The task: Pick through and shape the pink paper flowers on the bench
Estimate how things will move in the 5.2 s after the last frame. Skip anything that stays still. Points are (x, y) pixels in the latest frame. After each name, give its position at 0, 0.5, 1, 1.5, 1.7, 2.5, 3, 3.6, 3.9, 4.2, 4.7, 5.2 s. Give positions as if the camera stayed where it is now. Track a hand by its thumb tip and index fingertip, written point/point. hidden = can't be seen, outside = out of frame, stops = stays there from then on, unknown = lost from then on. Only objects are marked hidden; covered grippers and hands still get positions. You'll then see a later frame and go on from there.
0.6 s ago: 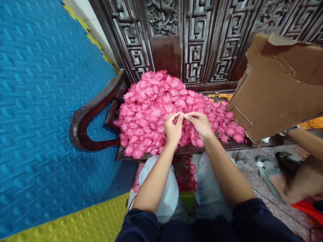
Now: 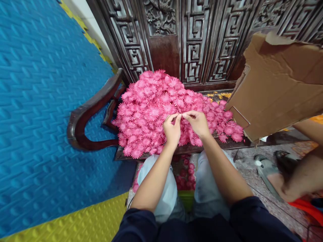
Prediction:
stack of pink paper flowers: (182, 114) (184, 115) (181, 111) (182, 112) (182, 112) (180, 113) (179, 113) (182, 113) (195, 108) (186, 111) stops
left hand: (180, 114)/(181, 114) (182, 115)/(183, 116) (180, 112)/(181, 114) (183, 112)/(182, 114) (182, 111)/(181, 113) (177, 115)/(178, 114) (178, 115)/(177, 117) (181, 114)/(179, 115) (157, 107)/(157, 110) (160, 112)/(151, 105) (182, 115)/(183, 115) (169, 110)/(171, 112)
right hand: (182, 114)/(181, 115) (185, 114)/(183, 117) (183, 112)/(183, 115) (183, 113)/(184, 116) (184, 112)/(185, 114) (183, 112)/(184, 115) (180, 114)/(181, 114) (184, 112)/(185, 112) (197, 109)/(197, 108) (191, 112)/(192, 110) (184, 114)/(185, 113) (189, 111)/(189, 110)

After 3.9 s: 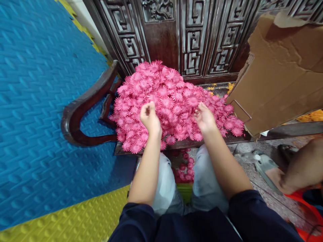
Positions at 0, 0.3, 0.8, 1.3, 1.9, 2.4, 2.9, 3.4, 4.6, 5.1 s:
stack of pink paper flowers: (193, 102) (184, 105) (181, 107) (183, 106) (179, 108) (177, 108) (178, 107) (182, 104) (176, 106) (190, 106)
pink paper flower: hidden hidden hidden (170, 105) (154, 101) hidden hidden hidden hidden hidden
left hand: (153, 101)/(154, 104) (157, 106)/(148, 99) (180, 109)/(181, 110) (165, 104)/(168, 107) (153, 103)/(153, 105) (174, 108)/(172, 104) (177, 109)/(175, 109) (154, 109)/(141, 99) (176, 110)/(174, 111) (153, 107)/(155, 109)
right hand: (195, 103)/(196, 102) (190, 106)/(190, 104) (182, 108)/(183, 107) (187, 105)/(187, 104) (186, 108)/(186, 107) (180, 111)/(180, 109) (180, 108)/(181, 109) (186, 104)/(188, 106) (178, 109)/(179, 111) (192, 100)/(194, 106)

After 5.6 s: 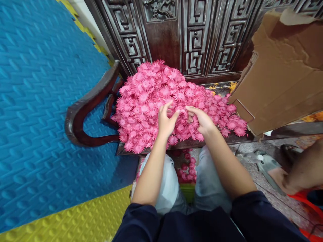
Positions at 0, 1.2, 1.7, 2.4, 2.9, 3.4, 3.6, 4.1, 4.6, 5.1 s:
stack of pink paper flowers: (182, 108) (191, 109) (190, 108) (188, 109) (182, 109) (182, 108) (183, 107) (180, 109) (180, 109) (175, 113)
left hand: (177, 110)/(174, 104) (195, 119)/(197, 117) (194, 120)/(196, 118) (186, 115)/(186, 115) (181, 113)/(182, 113) (181, 110)/(183, 108) (181, 109)/(182, 109) (174, 108)/(177, 110) (178, 110)/(179, 111) (169, 108)/(170, 109)
right hand: (185, 107)/(188, 111) (193, 103)/(193, 107) (193, 98)/(187, 106) (191, 103)/(190, 107) (184, 109)/(184, 109) (187, 107)/(188, 107) (187, 106)/(187, 106) (184, 109)/(183, 108) (182, 111)/(182, 109) (181, 110)/(182, 111)

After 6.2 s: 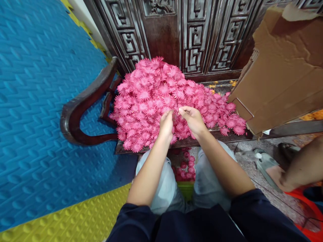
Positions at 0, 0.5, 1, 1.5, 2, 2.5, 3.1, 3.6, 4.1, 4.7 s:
stack of pink paper flowers: (176, 111) (179, 110) (182, 109) (179, 110) (178, 110) (178, 110) (178, 109) (180, 109) (178, 107) (186, 106)
left hand: (173, 109)/(174, 112) (177, 110)/(176, 110) (180, 110)/(180, 110) (177, 111)/(177, 112) (175, 111)/(176, 113) (178, 111)/(178, 113) (177, 110)/(177, 110) (177, 110)/(177, 109) (177, 108)/(179, 110) (173, 104)/(173, 112)
right hand: (177, 108)/(177, 112) (180, 110)/(180, 112) (180, 109)/(181, 112) (179, 110)/(179, 113) (178, 112)/(178, 113) (177, 113)/(179, 114) (179, 110)/(181, 112) (184, 107)/(185, 108) (179, 107)/(182, 110) (191, 104)/(192, 106)

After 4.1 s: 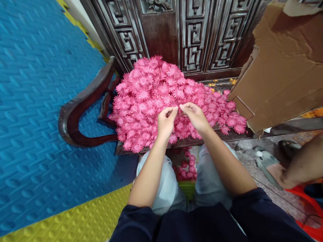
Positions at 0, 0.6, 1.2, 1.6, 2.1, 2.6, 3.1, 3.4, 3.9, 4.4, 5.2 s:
stack of pink paper flowers: (179, 107) (186, 105) (181, 105) (181, 107) (180, 108) (178, 106) (178, 108) (178, 108) (180, 107) stops
pink paper flower: hidden (177, 107) (145, 105) hidden hidden hidden hidden hidden hidden hidden hidden
left hand: (177, 108)/(179, 109) (173, 103)/(173, 112) (150, 109)/(145, 103) (178, 108)/(177, 110) (178, 109)/(179, 110) (180, 111)/(177, 108) (179, 111)/(176, 110) (178, 111)/(176, 109) (178, 110)/(179, 108) (172, 109)/(174, 110) (181, 110)/(178, 108)
right hand: (180, 107)/(182, 109) (192, 103)/(192, 105) (188, 105)/(187, 106) (185, 108)/(184, 108) (182, 110)/(182, 110) (179, 112)/(181, 109) (179, 110)/(180, 109) (180, 110)/(180, 109) (181, 107)/(182, 108) (181, 105)/(184, 109) (180, 108)/(182, 109)

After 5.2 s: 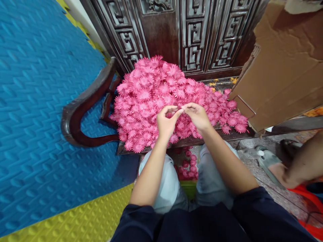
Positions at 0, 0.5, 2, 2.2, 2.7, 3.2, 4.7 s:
stack of pink paper flowers: (182, 108) (185, 108) (181, 108) (181, 107) (191, 103) (183, 107) (182, 110)
left hand: (182, 110)/(178, 107) (182, 109)/(180, 110) (180, 109)/(180, 109) (178, 109)/(179, 110) (150, 107)/(153, 108) (177, 108)/(177, 109) (175, 112)/(175, 113)
right hand: (181, 108)/(183, 108) (185, 103)/(188, 106) (181, 110)/(182, 109) (181, 108)/(184, 109) (196, 105)/(197, 105) (185, 106)/(186, 106) (183, 107)/(184, 109)

